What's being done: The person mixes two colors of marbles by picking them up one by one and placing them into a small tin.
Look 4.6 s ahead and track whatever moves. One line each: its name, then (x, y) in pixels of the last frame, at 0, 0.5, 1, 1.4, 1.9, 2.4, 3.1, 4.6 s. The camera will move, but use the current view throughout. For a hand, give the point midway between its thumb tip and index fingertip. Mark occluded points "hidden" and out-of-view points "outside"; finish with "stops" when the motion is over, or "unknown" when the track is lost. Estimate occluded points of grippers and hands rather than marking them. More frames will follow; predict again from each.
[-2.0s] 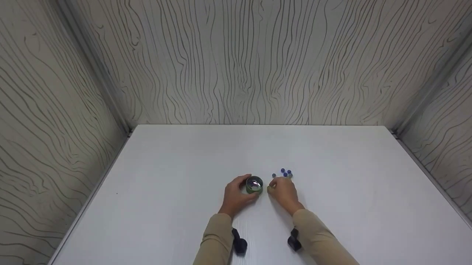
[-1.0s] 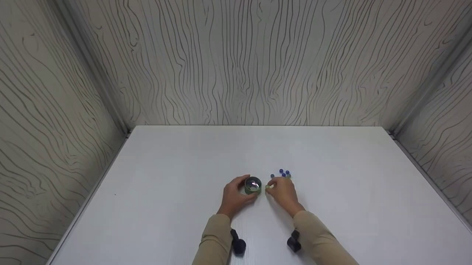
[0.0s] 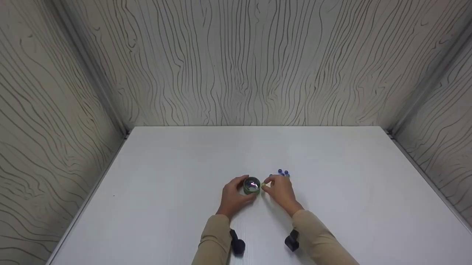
right hand: (269, 192) (265, 191) (264, 191) (264, 192) (265, 193) (270, 196) (274, 198) (279, 195)

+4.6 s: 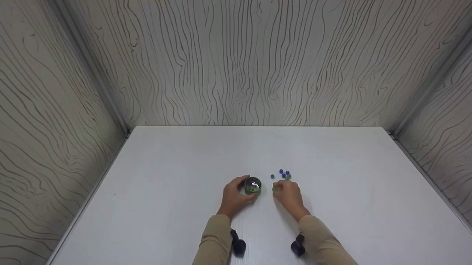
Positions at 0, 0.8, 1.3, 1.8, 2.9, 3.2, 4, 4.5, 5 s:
green glass marble: (274, 189) (274, 189) (274, 189) (274, 189) (273, 189) (271, 188) (267, 185) (264, 184) (261, 184)
right hand: (280, 196) (279, 198) (279, 197) (279, 197) (278, 196) (277, 194) (272, 192) (268, 191) (266, 191)

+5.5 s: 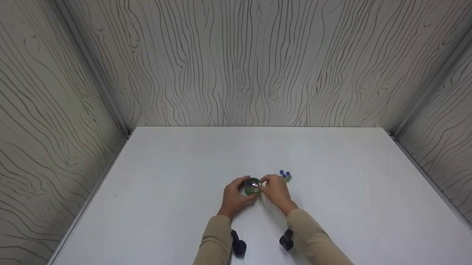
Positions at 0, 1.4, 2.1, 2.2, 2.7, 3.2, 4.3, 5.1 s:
right hand: (264, 191) (275, 197) (279, 198) stops

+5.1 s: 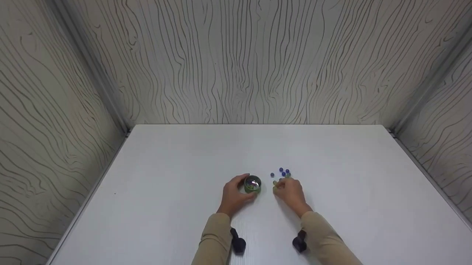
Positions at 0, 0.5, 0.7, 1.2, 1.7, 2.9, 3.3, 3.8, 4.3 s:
green glass marble: (275, 188) (275, 187) (273, 187) (270, 186) (268, 184) (262, 183) (260, 182) (257, 183) hidden
right hand: (281, 195) (281, 194) (279, 194) (276, 193) (274, 192) (267, 190) (265, 190) (263, 190) (267, 192)

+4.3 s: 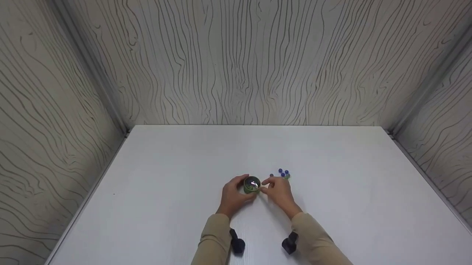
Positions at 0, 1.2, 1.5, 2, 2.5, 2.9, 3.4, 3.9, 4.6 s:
right hand: (267, 193) (274, 194) (277, 195) (281, 194) stops

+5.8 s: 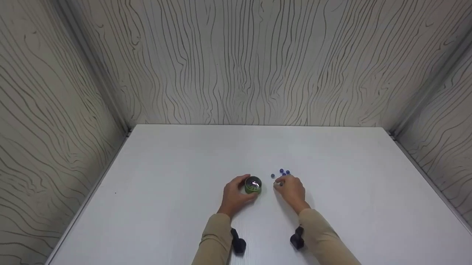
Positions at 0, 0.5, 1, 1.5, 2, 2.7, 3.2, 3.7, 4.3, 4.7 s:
green glass marble: (275, 183) (273, 184) (269, 183) (265, 182) (264, 182) (260, 182) (260, 183) (258, 185) hidden hidden
right hand: (281, 190) (278, 191) (274, 191) (271, 190) (269, 189) (264, 189) (265, 191) (264, 192) (265, 196) (269, 194)

